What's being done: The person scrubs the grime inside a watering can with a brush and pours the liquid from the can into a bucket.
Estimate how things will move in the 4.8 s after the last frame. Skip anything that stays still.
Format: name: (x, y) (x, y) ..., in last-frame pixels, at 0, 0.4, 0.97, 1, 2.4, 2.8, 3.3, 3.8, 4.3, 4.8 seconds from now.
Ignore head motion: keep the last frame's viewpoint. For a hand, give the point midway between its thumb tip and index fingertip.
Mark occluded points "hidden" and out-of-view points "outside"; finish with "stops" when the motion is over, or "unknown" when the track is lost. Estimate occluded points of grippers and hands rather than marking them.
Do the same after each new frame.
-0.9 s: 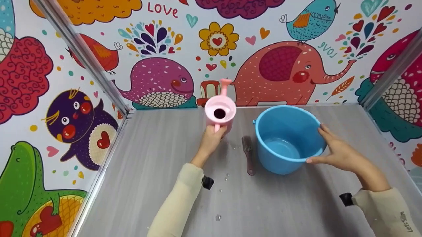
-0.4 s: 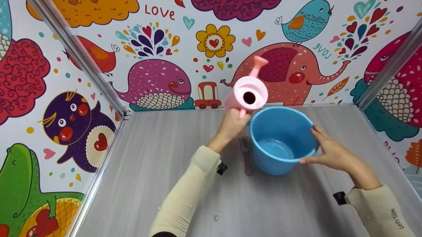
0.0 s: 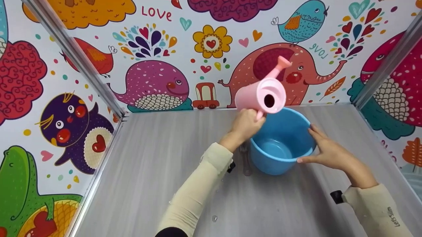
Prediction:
pink watering can: (260, 97) (268, 103) (271, 105) (271, 105) (271, 102) (271, 102) (270, 106) (265, 102) (224, 103) (191, 132)
left hand: (260, 123) (265, 129) (267, 130) (267, 130) (268, 127) (267, 127) (268, 130) (263, 118) (223, 118) (194, 143)

